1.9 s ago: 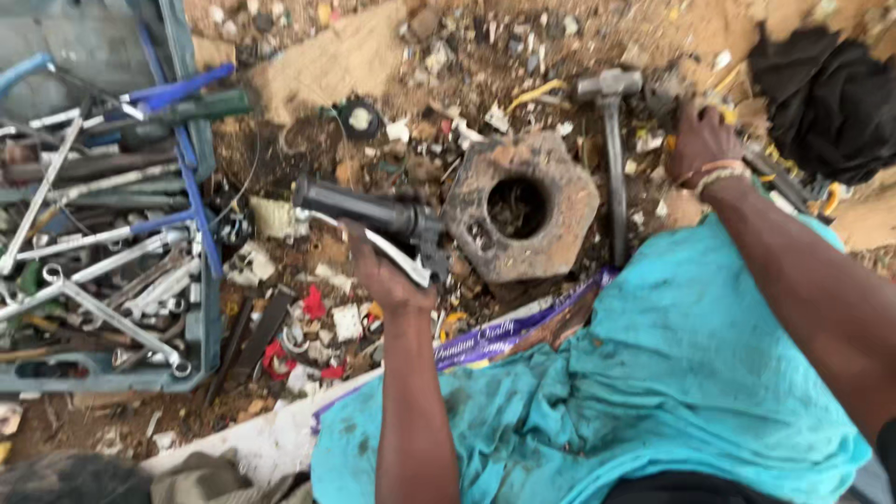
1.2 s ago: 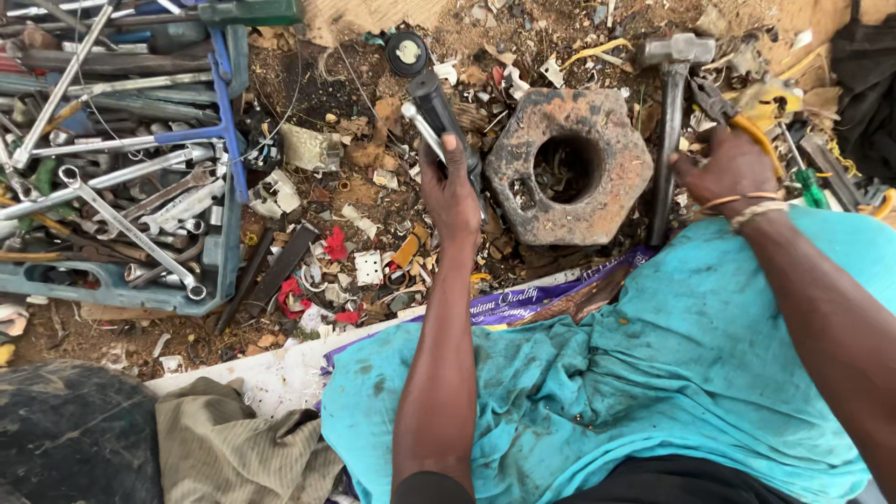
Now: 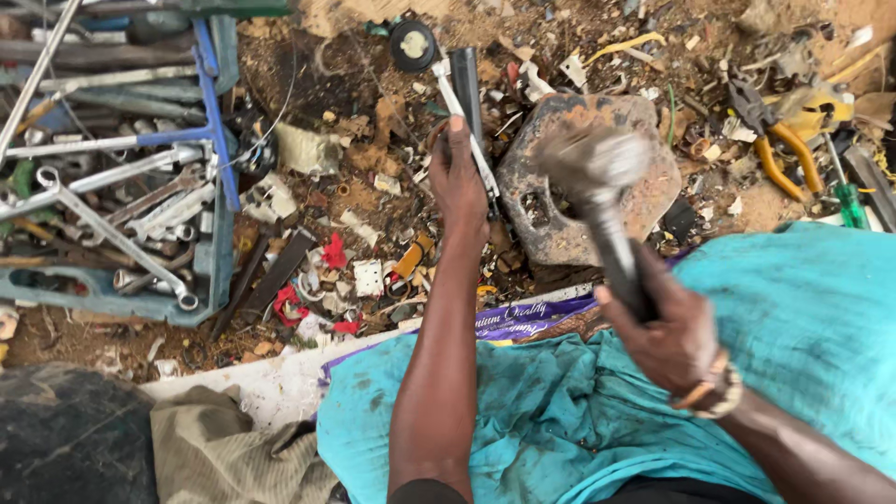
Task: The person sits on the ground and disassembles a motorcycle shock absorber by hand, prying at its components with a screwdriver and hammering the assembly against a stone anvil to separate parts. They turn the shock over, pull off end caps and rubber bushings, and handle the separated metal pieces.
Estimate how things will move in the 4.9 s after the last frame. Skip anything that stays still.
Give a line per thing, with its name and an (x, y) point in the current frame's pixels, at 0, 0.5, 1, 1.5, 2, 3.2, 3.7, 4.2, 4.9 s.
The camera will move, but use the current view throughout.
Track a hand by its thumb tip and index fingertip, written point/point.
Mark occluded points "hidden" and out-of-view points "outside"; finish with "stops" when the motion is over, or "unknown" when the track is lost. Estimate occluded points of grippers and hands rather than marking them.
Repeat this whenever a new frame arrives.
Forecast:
black handlebar grip tube: (466, 95) (464, 94) (462, 94) (478, 87) (472, 91) (453, 94) (389, 135) (506, 272) (570, 212)
silver brake lever: (463, 123) (465, 127) (459, 129) (472, 123) (470, 126) (451, 130) (400, 180) (520, 330) (580, 264)
black switch housing: hidden hidden hidden hidden hidden (485, 195) (480, 221) (602, 338) (656, 272)
steel hammer: (608, 217) (583, 233) (560, 232) (556, 230) (557, 231) (680, 54) (703, 92) stops
yellow-handled pliers: (770, 134) (770, 134) (770, 134) (770, 134) (770, 134) (770, 134) (789, 114) (782, 177) (657, 269)
left hand: (457, 128)/(457, 130) (453, 127)/(458, 131) (452, 125)/(456, 128) (457, 117)/(455, 127) (455, 118)/(465, 128) (469, 126)/(453, 131) (429, 152)/(408, 128) (552, 300)/(545, 268) (619, 239)/(582, 202)
right hand: (604, 296)/(636, 240) (581, 296)/(605, 243) (575, 298)/(593, 243) (572, 287)/(595, 233) (576, 293)/(592, 238) (671, 154)/(707, 90) (744, 145)/(788, 109) (732, 183)/(760, 158) (648, 306)/(636, 250)

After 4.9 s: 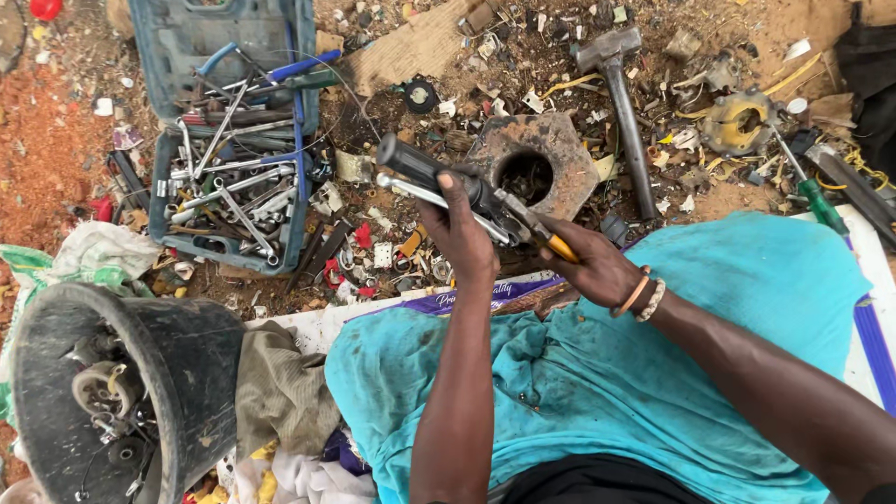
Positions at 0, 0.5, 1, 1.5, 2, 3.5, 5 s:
black handlebar grip tube: (423, 167) (423, 160) (464, 168) (473, 158) (441, 174) (532, 217) (536, 186)
silver brake lever: (437, 202) (439, 196) (470, 217) (474, 205) (457, 213) (504, 254) (517, 212)
black switch housing: (497, 213) (493, 198) (517, 233) (520, 234) (538, 219) (525, 285) (550, 248)
yellow-handled pliers: (539, 228) (545, 237) (560, 262) (565, 258) (573, 258) (567, 276) (670, 155)
left hand: (448, 181)/(444, 166) (448, 174)/(448, 165) (482, 194)/(492, 188) (491, 185)/(501, 184) (487, 197)/(495, 189) (512, 216)/(522, 223) (552, 213)/(530, 203)
right hand: (545, 262)/(535, 219) (547, 255)/(542, 215) (577, 272)/(568, 233) (573, 266)/(567, 232) (576, 266)/(573, 234) (577, 275)/(568, 240) (549, 259)/(544, 269)

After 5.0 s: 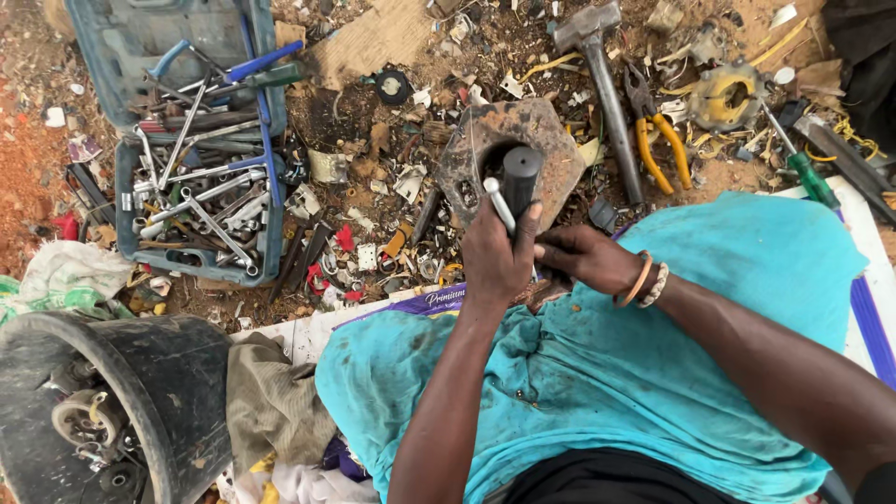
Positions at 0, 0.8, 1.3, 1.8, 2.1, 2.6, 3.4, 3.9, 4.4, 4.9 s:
black handlebar grip tube: (519, 182) (510, 175) (477, 163) (366, 246) (268, 327) (193, 379) (160, 370) (160, 370) (160, 370) (368, 179)
silver brake lever: (501, 210) (503, 200) (479, 209) (430, 244) (408, 257) (421, 251) (387, 254) (519, 262) hidden hidden
black switch housing: (539, 259) (530, 263) (519, 244) (427, 297) (347, 343) (288, 391) (260, 354) (260, 354) (260, 354) (424, 216)
left hand: (538, 210)/(515, 200) (533, 202)/(511, 190) (505, 195)/(496, 187) (443, 224)/(452, 229) (404, 242)/(418, 233) (404, 245)/(428, 228) (361, 247)/(381, 232) (303, 269)/(308, 258) (293, 274)/(303, 263) (323, 246)/(325, 239)
right hand: (538, 254)/(534, 264) (533, 260)/(535, 266) (532, 263)/(528, 250) (577, 212)/(563, 206) (360, 327)/(347, 261) (420, 268)/(443, 235) (442, 250)/(445, 208) (517, 242)/(513, 222) (377, 199)/(373, 144) (496, 153)/(525, 98)

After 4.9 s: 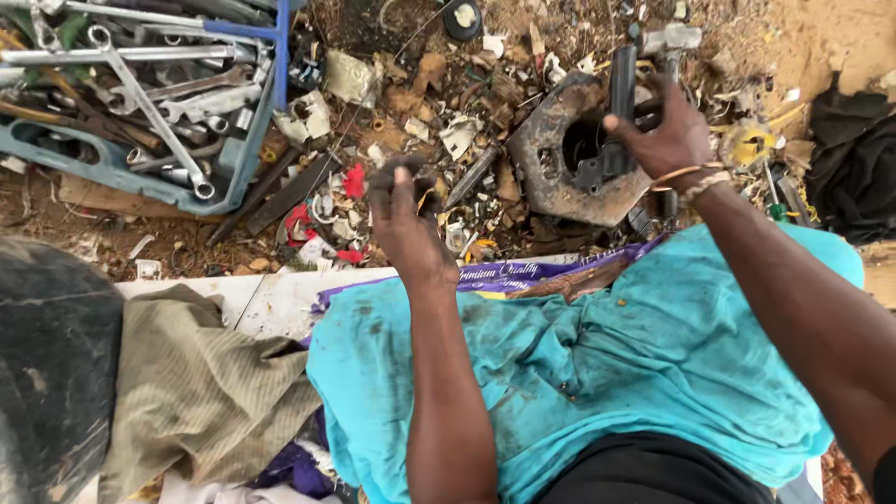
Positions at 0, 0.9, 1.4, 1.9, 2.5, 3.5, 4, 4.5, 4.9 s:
black handlebar grip tube: (622, 91) (735, 326) (685, 321) (688, 257) (733, 192) (643, 260) (633, 245) (623, 262) (612, 252)
black switch housing: (605, 164) (611, 309) (579, 310) (593, 280) (596, 217) (578, 215) (565, 209) (564, 195) (589, 169)
left hand: (404, 173)/(402, 166) (598, 285)/(601, 193) (583, 224)/(588, 196) (577, 205)/(579, 194) (531, 183)/(543, 182) (589, 227)/(572, 189) (556, 210)/(538, 195) (542, 196)/(535, 181) (586, 211)/(580, 214)
right hand: (606, 126)/(650, 80) (699, 205)/(699, 158) (671, 204)/(694, 166) (643, 197)/(684, 168) (678, 166)/(735, 139) (593, 274)/(600, 257) (585, 246)/(598, 224) (585, 259)/(573, 247) (593, 231)/(568, 255)

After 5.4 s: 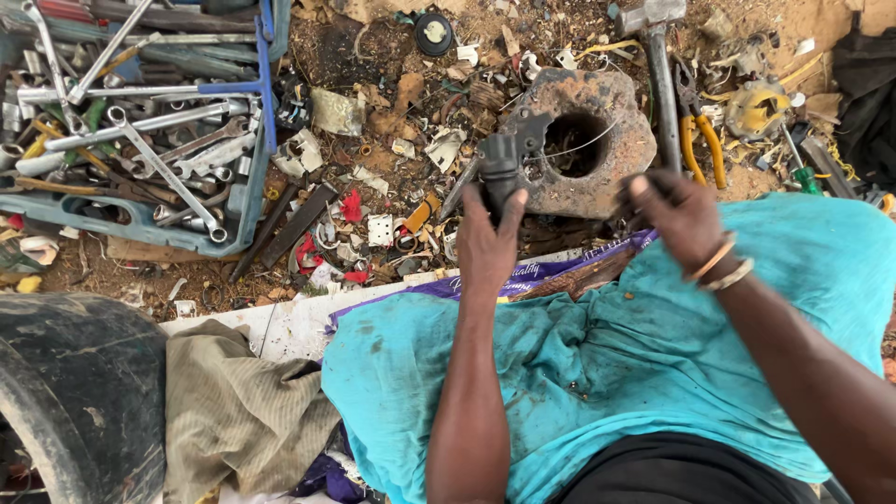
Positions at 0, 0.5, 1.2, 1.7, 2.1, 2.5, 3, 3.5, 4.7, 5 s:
black handlebar grip tube: (497, 203) (528, 199) stops
black switch housing: (510, 148) (564, 166) stops
steel hammer: (661, 77) (664, 72) (666, 68) (808, 96) (607, 200) (670, 182) (706, 167) (709, 173) (672, 180) (610, 209)
left hand: (524, 195)/(498, 193) (547, 211)/(524, 181) (518, 232)/(501, 205) (520, 233)/(498, 201) (510, 220)/(502, 213) (509, 224)/(499, 210) (507, 228)/(486, 177) (499, 225)/(486, 174) (512, 229)/(489, 182) (504, 226)/(489, 187)
right hand: (635, 187)/(627, 188) (653, 150)/(691, 134) (655, 136)/(684, 115) (754, 184)/(721, 204) (624, 252)/(624, 271) (646, 233)/(641, 266) (672, 229)/(657, 247) (687, 223)/(672, 247) (675, 238)/(654, 269) (625, 241)/(624, 270)

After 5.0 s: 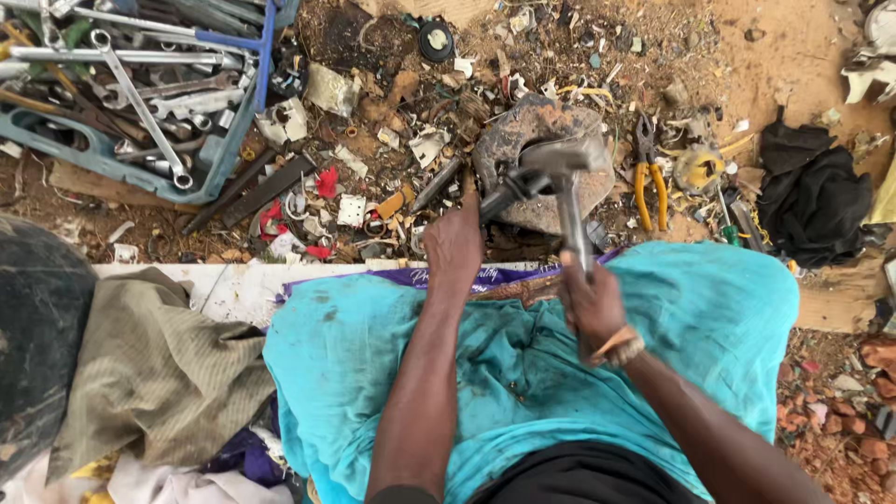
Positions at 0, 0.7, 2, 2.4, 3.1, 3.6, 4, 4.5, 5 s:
black handlebar grip tube: (494, 202) (494, 205) (476, 194) (521, 202) outside hidden hidden hidden hidden
black switch housing: (528, 181) (527, 176) (515, 28) (515, 28) (515, 28) (513, 24) (458, 152) (460, 207) (483, 220)
steel hammer: (570, 217) (641, 190) (623, 237) (592, 272) (588, 290) stops
left hand: (472, 227)/(464, 187) (465, 226)/(460, 176) (482, 219)/(458, 189) (530, 232)/(519, 207) (437, 234)/(385, 189) (456, 189)/(423, 149) (421, 155)/(447, 141) (412, 200)/(461, 184) (452, 191)/(483, 206)
right hand: (579, 249)/(574, 278) (628, 251)/(616, 271) (630, 275)/(612, 303) (591, 305)/(608, 282) (348, 257)/(344, 212) (531, 26)/(545, 24) (521, 99)/(504, 80) (523, 252)/(517, 226) (512, 212)/(509, 191)

